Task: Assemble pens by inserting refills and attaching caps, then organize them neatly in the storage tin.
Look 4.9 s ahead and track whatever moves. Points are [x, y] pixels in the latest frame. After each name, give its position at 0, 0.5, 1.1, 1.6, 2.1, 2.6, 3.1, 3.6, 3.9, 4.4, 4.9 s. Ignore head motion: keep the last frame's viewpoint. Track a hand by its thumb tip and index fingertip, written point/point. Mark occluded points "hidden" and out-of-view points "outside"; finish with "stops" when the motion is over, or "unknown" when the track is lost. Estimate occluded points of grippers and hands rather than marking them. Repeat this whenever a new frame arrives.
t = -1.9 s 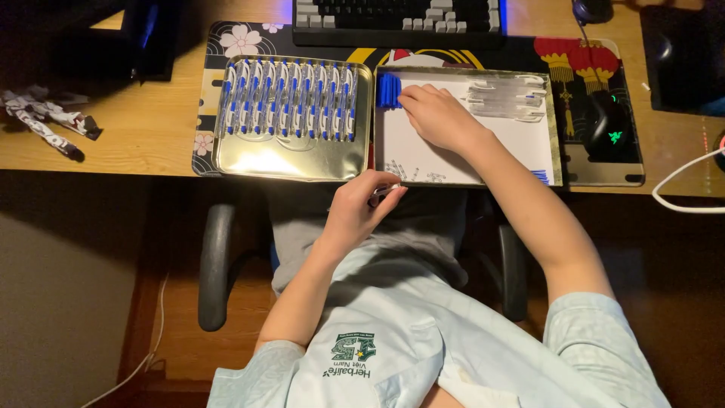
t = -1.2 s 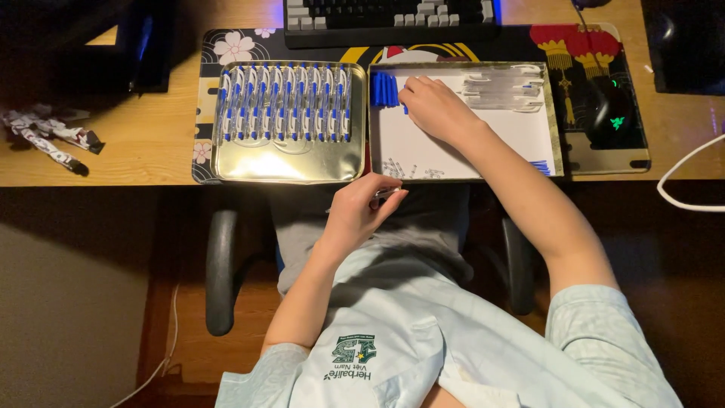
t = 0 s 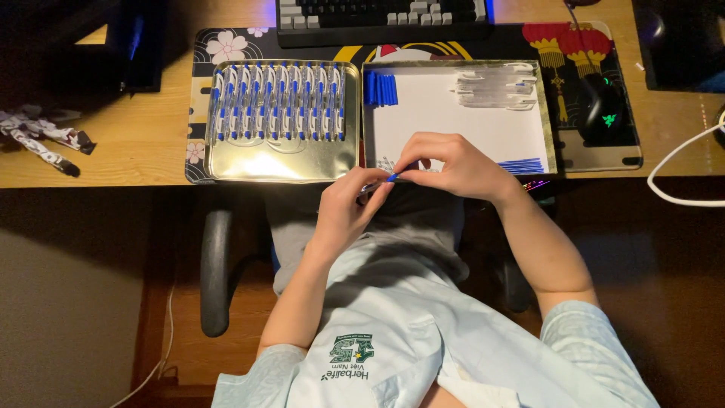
clear pen with white clip: [368, 188] [369, 188] [363, 188] [366, 191] [377, 188] [384, 184] [381, 183] [387, 189] [386, 192] [381, 189] [340, 158]
blue pen plunger: [393, 177] [398, 176] [394, 173] [394, 176] [399, 177] [405, 182] [407, 180] [409, 187] [403, 192] [406, 188] [363, 147]
left hand: [392, 185]/[391, 178] [390, 184]/[392, 177] [386, 180]/[385, 173] [394, 184]/[391, 174] [397, 189]/[387, 166] [385, 182]/[393, 177] [383, 184]/[388, 174] [394, 189]/[399, 179] [393, 191]/[397, 184] [392, 191]/[395, 173] [350, 163]/[346, 153]
right hand: [403, 176]/[392, 174] [400, 183]/[390, 172] [406, 172]/[398, 167] [401, 178]/[397, 171] [402, 181]/[399, 176] [410, 182]/[404, 177] [423, 169]/[406, 172] [416, 175]/[400, 181] [412, 191]/[406, 189] [413, 184]/[409, 184] [572, 75]/[564, 74]

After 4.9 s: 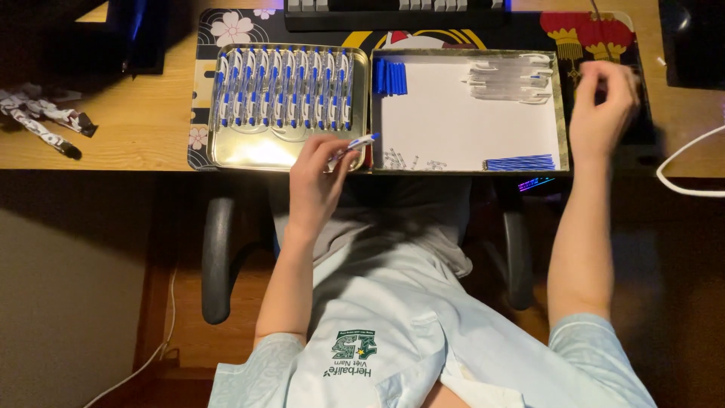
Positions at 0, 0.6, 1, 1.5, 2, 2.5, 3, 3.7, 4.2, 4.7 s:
clear pen with white clip: [346, 150] [350, 104] [352, 95] [349, 85] [356, 70] [353, 81] [350, 96] stops
blue pen plunger: [370, 138] [365, 86] hidden hidden hidden hidden hidden hidden hidden hidden
left hand: [356, 154]/[353, 144] [332, 128]/[353, 99] [332, 120]/[355, 94] [331, 104]/[344, 99] [343, 90]/[353, 90] [348, 77]/[353, 71] [384, 141]/[382, 132] [246, 125]/[237, 117] [244, 122]/[217, 109] [245, 108]/[218, 98]
right hand: [591, 69]/[583, 67] [593, 92]/[615, 73] [597, 94]/[610, 78] [596, 94]/[612, 74] [595, 95]/[611, 74] [618, 87]/[616, 80] [496, 164]/[500, 162] [496, 163]/[496, 162] [495, 156]/[491, 153] [495, 156]/[490, 152]

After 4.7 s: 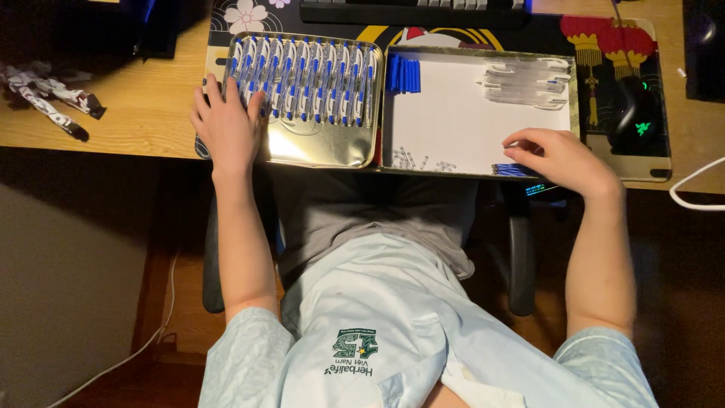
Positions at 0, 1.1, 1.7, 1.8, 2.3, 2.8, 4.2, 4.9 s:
clear pen with white clip: [523, 103] [501, 104] [503, 88] [512, 87] [391, 142] [387, 179] [385, 169] [387, 177]
small metal spring: hidden hidden hidden hidden hidden hidden [408, 150] [410, 170]
left hand: [258, 91]/[231, 80] [366, 109]/[364, 100] [363, 106]/[369, 92] [373, 104]/[379, 84] [365, 151]/[372, 139] [369, 157]/[382, 157] [388, 169]/[396, 171] [399, 183]/[407, 166]
right hand: [509, 153]/[505, 149] [503, 106]/[503, 101] [499, 93]/[492, 74] [499, 96]/[495, 81] [427, 147]/[417, 130] [406, 160]/[411, 158] [419, 155]/[423, 152] [421, 174]/[410, 177]

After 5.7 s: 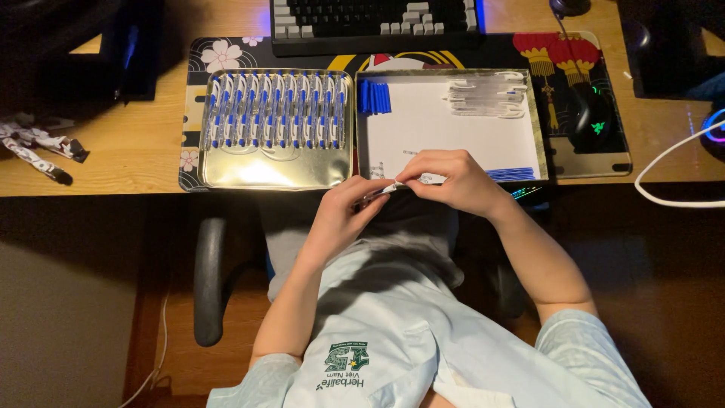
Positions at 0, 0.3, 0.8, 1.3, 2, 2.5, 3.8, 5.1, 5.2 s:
clear pen with white clip: [373, 196] [375, 201] [354, 189] [351, 187] [355, 191] [381, 194] [373, 191] [335, 159] [323, 144]
blue ink refill: hidden hidden hidden [487, 172] [475, 154] [436, 185] hidden hidden hidden
left hand: [385, 200]/[394, 184] [389, 204]/[394, 182] [371, 189]/[370, 179] [369, 186]/[368, 176] [376, 194]/[377, 180] [392, 200]/[407, 187] [390, 192]/[396, 179] [352, 154]/[349, 136] [331, 139]/[323, 115]
right hand: [406, 181]/[396, 183] [404, 194]/[398, 189] [474, 168]/[473, 160] [480, 176]/[481, 169] [470, 157]/[462, 150] [428, 190]/[417, 189] [546, 88]/[558, 73] [413, 123]/[403, 105] [401, 124]/[391, 103]

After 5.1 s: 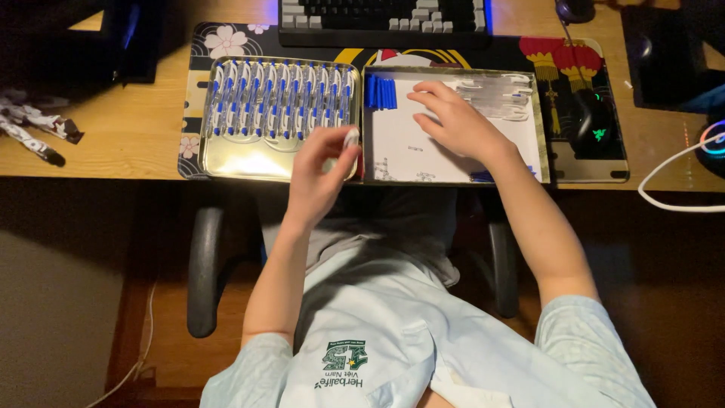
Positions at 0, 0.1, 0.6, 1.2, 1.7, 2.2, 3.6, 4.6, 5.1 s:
clear pen with white clip: [343, 151] [332, 135] [345, 154] [378, 163] [382, 188] [380, 185] [381, 185] [399, 176] [398, 175]
blue pen plunger: hidden hidden hidden [425, 120] [422, 169] [413, 173] [403, 179] [422, 173] [418, 174]
left hand: [360, 147]/[358, 128] [340, 131]/[333, 106] [358, 131]/[356, 110] [395, 162]/[399, 142] [404, 183]/[409, 171] [404, 180]/[406, 171] [405, 186]/[406, 169] [398, 179]/[405, 172] [393, 175]/[401, 168]
right hand: [420, 120]/[410, 102] [407, 120]/[398, 99] [400, 103]/[403, 103] [426, 119]/[426, 108] [428, 160]/[434, 154] [417, 171]/[422, 165] [404, 183]/[405, 177] [432, 164]/[418, 168] [428, 165]/[406, 171]

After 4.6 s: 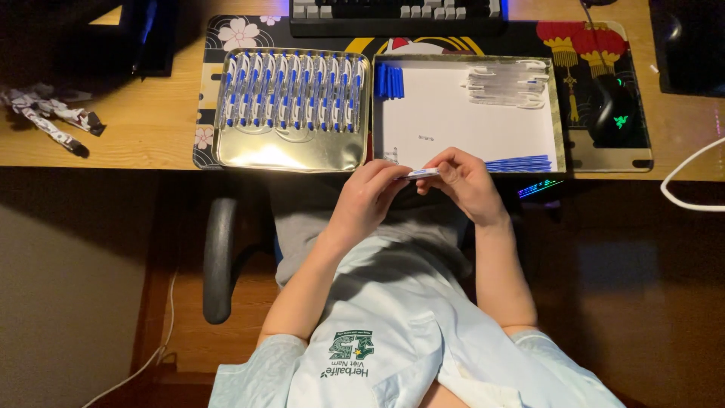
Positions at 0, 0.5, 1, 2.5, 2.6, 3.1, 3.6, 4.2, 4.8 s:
clear pen with white clip: [406, 175] [404, 174] [344, 155] hidden hidden hidden hidden [362, 98] [362, 98]
blue pen plunger: [428, 172] [424, 172] [361, 138] hidden hidden hidden hidden hidden hidden
clear pen with white clip: [506, 102] [506, 102] [506, 102] [506, 102] [506, 102] [506, 102] [487, 110] [410, 136] [343, 172]
left hand: [404, 178]/[410, 171] [398, 174]/[406, 167] [353, 156]/[351, 145] [350, 140]/[365, 109] [348, 146]/[363, 112] [350, 137]/[364, 115] [353, 137]/[365, 108] [401, 155]/[404, 139] [357, 159]/[359, 159]
right hand: [439, 162]/[425, 166] [435, 164]/[413, 169] [470, 146]/[440, 146] [459, 153]/[440, 158] [460, 153]/[440, 159] [495, 111]/[494, 105] [491, 116]/[492, 112] [440, 141]/[433, 123] [423, 144]/[425, 142]

